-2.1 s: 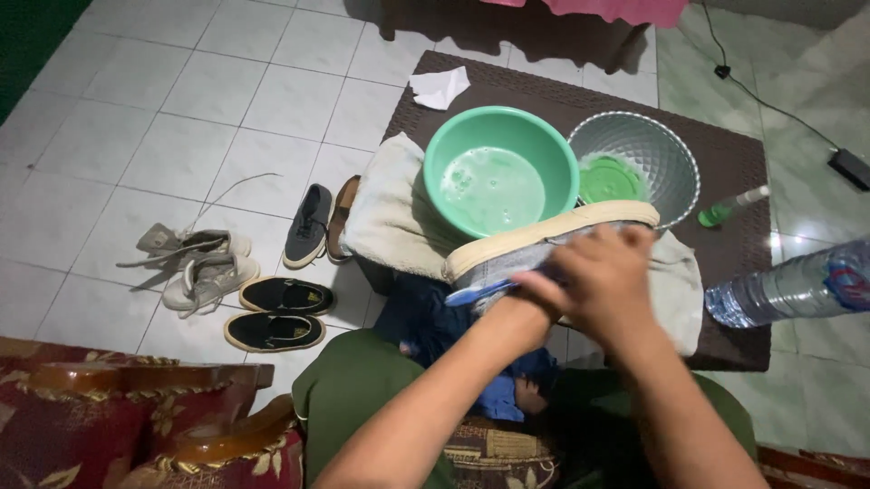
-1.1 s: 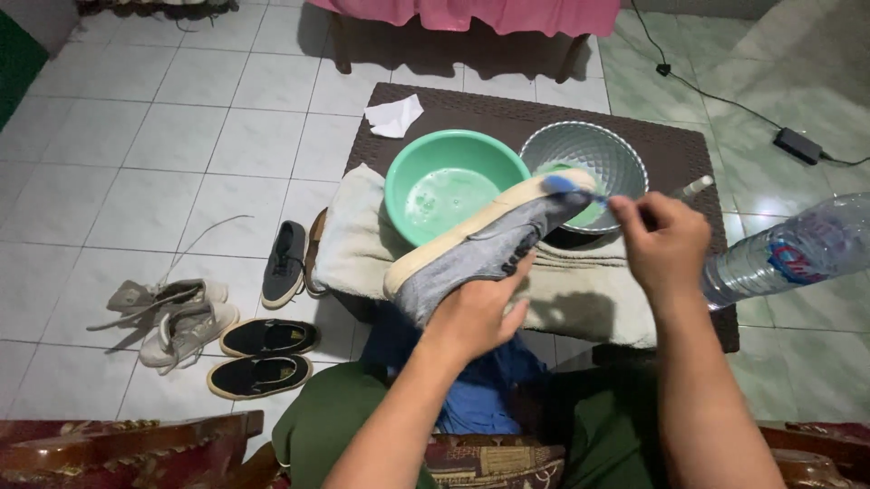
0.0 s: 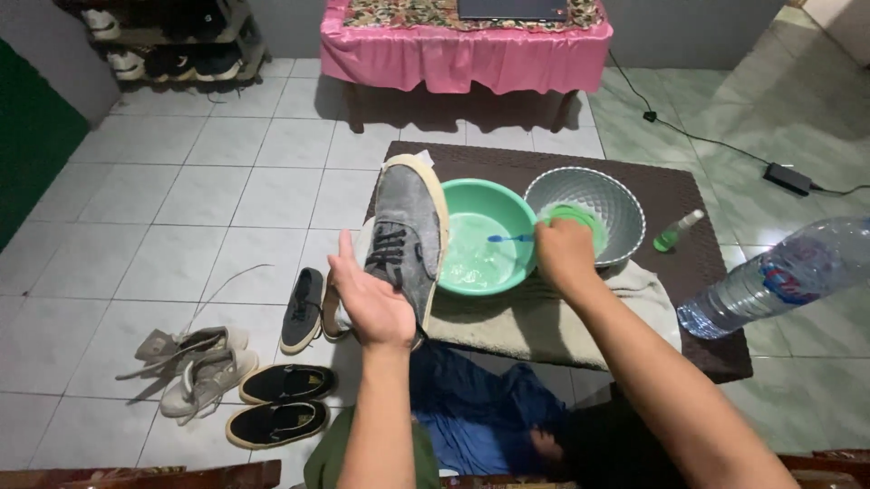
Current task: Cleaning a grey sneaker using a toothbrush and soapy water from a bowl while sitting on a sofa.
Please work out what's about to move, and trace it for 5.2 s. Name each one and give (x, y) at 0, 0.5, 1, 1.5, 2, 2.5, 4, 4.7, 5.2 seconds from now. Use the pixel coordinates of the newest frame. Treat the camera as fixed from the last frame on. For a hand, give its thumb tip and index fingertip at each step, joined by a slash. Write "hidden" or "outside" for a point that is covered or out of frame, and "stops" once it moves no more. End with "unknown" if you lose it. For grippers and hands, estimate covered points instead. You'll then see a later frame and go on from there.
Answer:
grey lace-up sneaker with cream sole: (405, 244) (405, 246) (397, 245) (470, 274) (487, 281) (475, 274) (451, 258) (408, 248) (411, 247)
blue toothbrush: (523, 238) (496, 241) (480, 246) (555, 240) (553, 281) (541, 293) (491, 325) (517, 243) (477, 265)
left hand: (324, 256)/(334, 228) (319, 252)/(336, 227) (306, 253)/(330, 235) (383, 254)/(425, 242) (448, 263)/(445, 244) (434, 264)/(430, 241) (396, 259)/(404, 234) (339, 253)/(358, 223) (368, 236)/(390, 227)
right hand: (540, 237)/(542, 238) (515, 247)/(510, 250) (496, 243)/(494, 246) (574, 250)/(571, 254) (582, 283)/(582, 277) (567, 293)/(566, 286) (499, 340)/(498, 370) (524, 277)/(518, 282) (488, 266)/(493, 272)

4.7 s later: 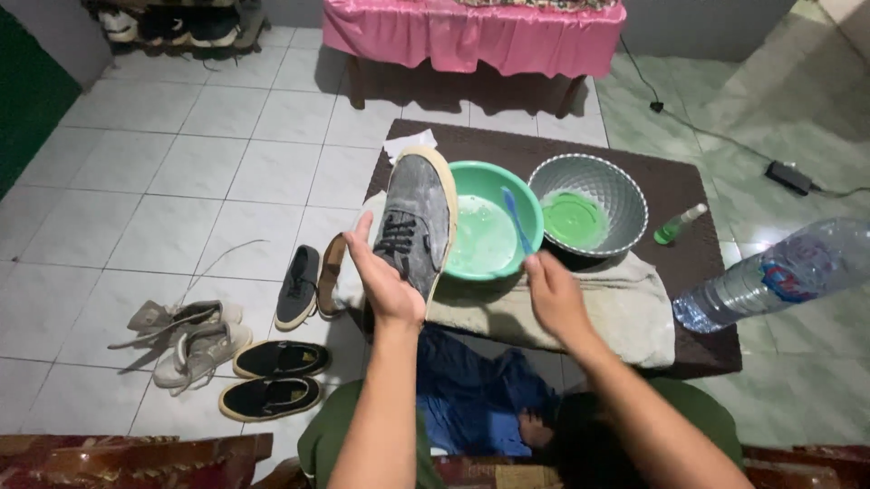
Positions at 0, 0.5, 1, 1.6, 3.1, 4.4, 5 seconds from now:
grey lace-up sneaker with cream sole: (413, 231) (415, 231) (446, 243) (464, 245) (477, 253) (485, 244) (471, 235)
blue toothbrush: (521, 231) (479, 252) (506, 286) (513, 285) (498, 318) (489, 280) (483, 298)
left hand: (344, 233)/(363, 203) (372, 217)/(395, 209) (373, 240)/(410, 215) (423, 254)/(426, 216) (443, 264)/(446, 227) (419, 257)/(446, 219) (372, 256)/(423, 217)
right hand: (526, 266)/(519, 270) (490, 254)/(494, 259) (525, 302)/(528, 321) (525, 307)/(532, 330) (502, 334)/(498, 367) (493, 306)/(489, 340) (492, 324)/(485, 355)

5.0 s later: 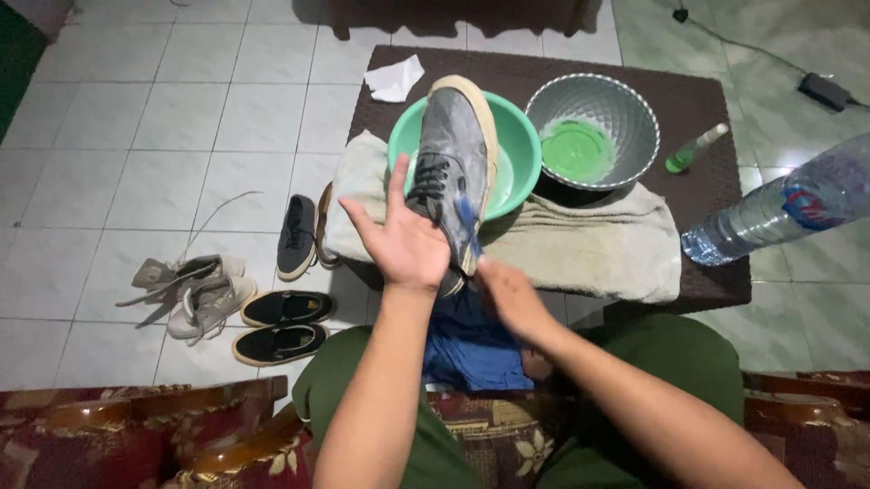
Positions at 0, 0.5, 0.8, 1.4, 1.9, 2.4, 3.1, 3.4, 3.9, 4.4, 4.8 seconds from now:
grey lace-up sneaker with cream sole: (451, 174) (426, 157) (418, 164) (426, 167) (454, 180) (450, 205) (468, 217) (460, 215) (459, 220) (458, 223) (442, 209)
blue toothbrush: (473, 240) (457, 276) (460, 248) (461, 232) (526, 173) (553, 182) (502, 242) (597, 177) (504, 217) (491, 226) (592, 169)
left hand: (340, 204)/(398, 156) (315, 214)/(374, 152) (311, 220)/(369, 154) (323, 216)/(379, 158) (393, 201)/(432, 167) (520, 263)/(497, 254) (542, 283)/(521, 266) (533, 274)/(518, 248) (522, 272)/(516, 247) (531, 279)/(525, 246) (508, 252)/(495, 224)
right hand: (482, 268)/(477, 298) (466, 297)/(465, 339) (469, 275)/(465, 313) (474, 262)/(478, 302) (542, 196)/(555, 240) (574, 200)/(573, 228) (537, 242)/(561, 270) (614, 193)/(620, 228) (532, 226)/(563, 256) (526, 224)/(540, 251) (608, 185)/(609, 218)

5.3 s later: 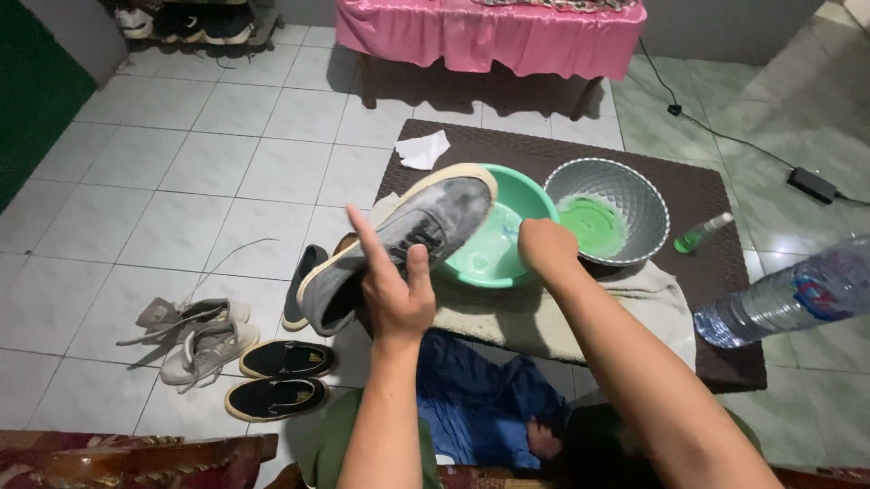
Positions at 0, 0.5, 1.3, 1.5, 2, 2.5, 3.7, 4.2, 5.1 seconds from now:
grey lace-up sneaker with cream sole: (405, 242) (453, 258) (489, 273) (499, 280) (485, 267) (493, 272) (504, 283) (524, 265) (446, 247)
blue toothbrush: (514, 232) (604, 245) (518, 296) (514, 293) (553, 278) (526, 299) (628, 242) (595, 256) (533, 247)
left hand: (419, 245)/(347, 205) (525, 305)/(514, 284) (553, 350)/(537, 324) (558, 357)/(547, 325) (550, 343)/(541, 311) (559, 350)/(544, 324) (557, 347)/(563, 312) (523, 289)/(492, 224) (393, 244)/(395, 226)
right hand: (526, 244)/(526, 246) (623, 254)/(626, 286) (555, 299)/(584, 319) (552, 297)/(585, 316) (576, 286)/(608, 312) (554, 299)/(575, 320) (665, 247)/(660, 280) (633, 250)/(628, 286) (556, 276)/(543, 249)

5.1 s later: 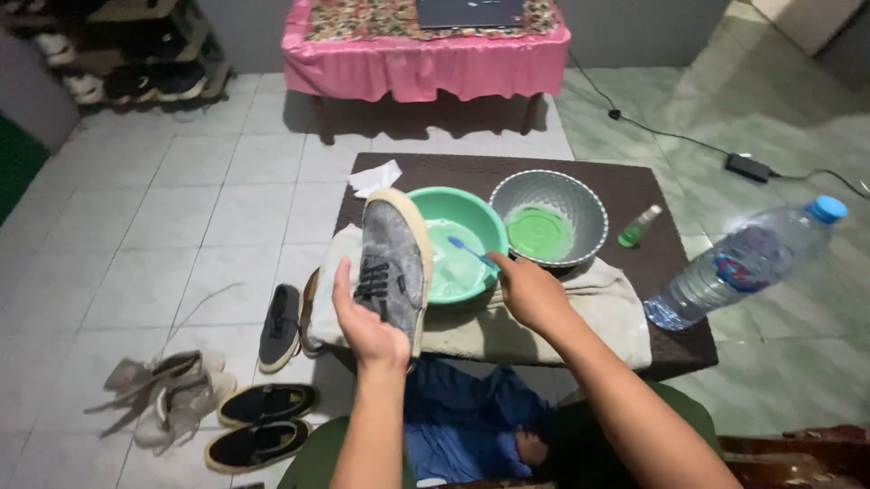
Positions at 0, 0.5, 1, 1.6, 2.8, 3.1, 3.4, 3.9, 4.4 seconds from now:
grey lace-up sneaker with cream sole: (394, 269) (377, 276) (419, 288) (429, 285) (437, 285) (438, 282) (439, 279) (440, 278) (443, 269)
blue toothbrush: (481, 258) (453, 265) (487, 269) (480, 294) (475, 304) (474, 306) (480, 303) (478, 312) (472, 305)
left hand: (340, 273)/(345, 255) (335, 272)/(341, 257) (397, 270)/(382, 255) (397, 259)/(395, 245) (394, 265)/(399, 251) (395, 268)/(401, 250) (391, 272)/(401, 254) (391, 270)/(409, 250) (386, 270)/(408, 243)
right hand: (505, 282)/(492, 258) (476, 279)/(464, 267) (517, 299)/(505, 273) (513, 312)/(498, 291) (503, 316)/(489, 298) (503, 315)/(490, 297) (511, 315)/(498, 297) (513, 321)/(498, 306) (501, 314)/(488, 298)

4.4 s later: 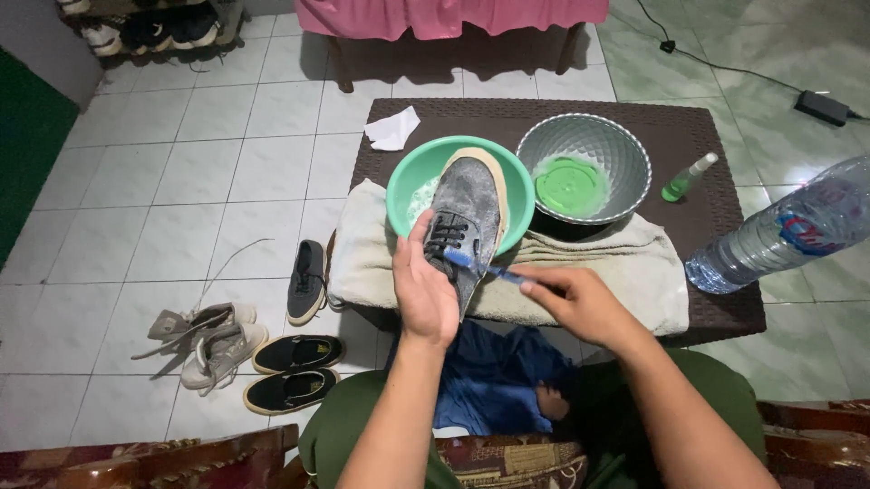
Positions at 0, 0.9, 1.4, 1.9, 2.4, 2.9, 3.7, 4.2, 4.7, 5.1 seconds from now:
grey lace-up sneaker with cream sole: (459, 231) (474, 248) (472, 242) (467, 250) (462, 246) (469, 253) (464, 252) (460, 249) (448, 253) (445, 253)
blue toothbrush: (492, 269) (509, 259) (501, 268) (488, 282) (478, 281) (490, 259) (504, 253) (505, 259) (532, 256) (547, 242)
left hand: (396, 232)/(422, 201) (427, 245)/(429, 206) (420, 263)/(412, 211) (411, 259)/(393, 219) (393, 250)/(383, 217) (424, 250)/(399, 216) (413, 245)/(392, 216) (405, 245)/(387, 215) (408, 245)/(383, 210) (411, 240)/(372, 203)
right hand: (523, 279)/(510, 261) (542, 273)/(527, 264) (533, 283)/(510, 281) (517, 294)/(493, 293) (511, 293)/(493, 297) (521, 273)/(515, 295) (532, 271)/(529, 299) (536, 273)/(533, 301) (561, 268)/(552, 292) (573, 258)/(566, 276)

